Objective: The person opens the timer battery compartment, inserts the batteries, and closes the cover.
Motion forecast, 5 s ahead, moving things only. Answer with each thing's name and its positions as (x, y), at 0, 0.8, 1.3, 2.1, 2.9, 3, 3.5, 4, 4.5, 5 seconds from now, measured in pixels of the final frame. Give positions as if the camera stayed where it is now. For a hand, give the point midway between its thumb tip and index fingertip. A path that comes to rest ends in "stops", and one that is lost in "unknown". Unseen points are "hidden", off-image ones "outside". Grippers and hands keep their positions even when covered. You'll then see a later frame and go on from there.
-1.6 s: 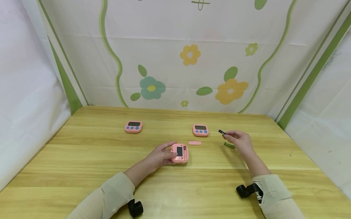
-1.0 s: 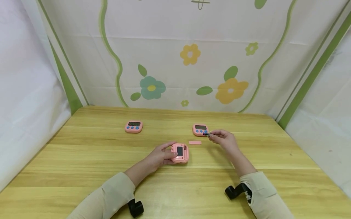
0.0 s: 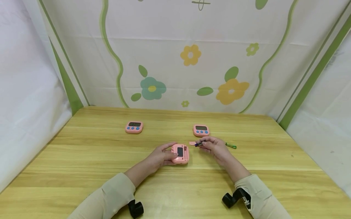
black battery: (199, 144) (202, 147) (195, 147) (189, 149) (186, 151) stops
right hand: (201, 143) (201, 143) (196, 145) (190, 149) (186, 153) stops

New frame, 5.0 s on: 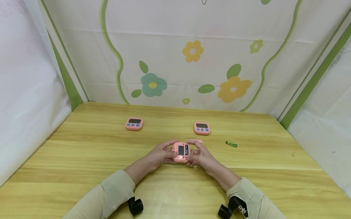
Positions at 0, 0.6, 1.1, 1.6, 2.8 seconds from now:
right hand: (186, 151) (186, 151) (193, 145) (202, 139) (201, 142)

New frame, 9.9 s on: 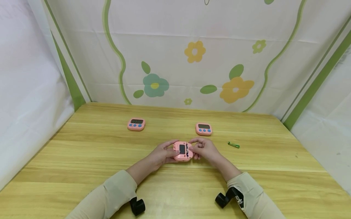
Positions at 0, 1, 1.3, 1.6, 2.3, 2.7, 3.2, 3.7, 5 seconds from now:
pink battery cover: (190, 151) (188, 152) (189, 152) (189, 151) (188, 149) (187, 146) (187, 143) hidden hidden

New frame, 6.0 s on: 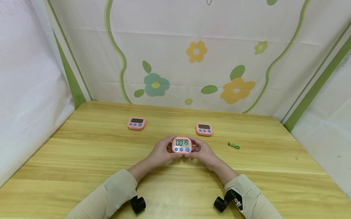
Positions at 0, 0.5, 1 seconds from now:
pink digital timer: (182, 145) (179, 137) (176, 128)
left hand: (179, 146) (176, 137) (173, 128)

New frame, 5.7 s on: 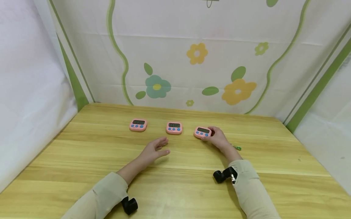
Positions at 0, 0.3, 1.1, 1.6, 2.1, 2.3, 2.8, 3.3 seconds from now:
pink digital timer: hidden (201, 133) (188, 143) (181, 147) (179, 149) (178, 149) (177, 147) (180, 146)

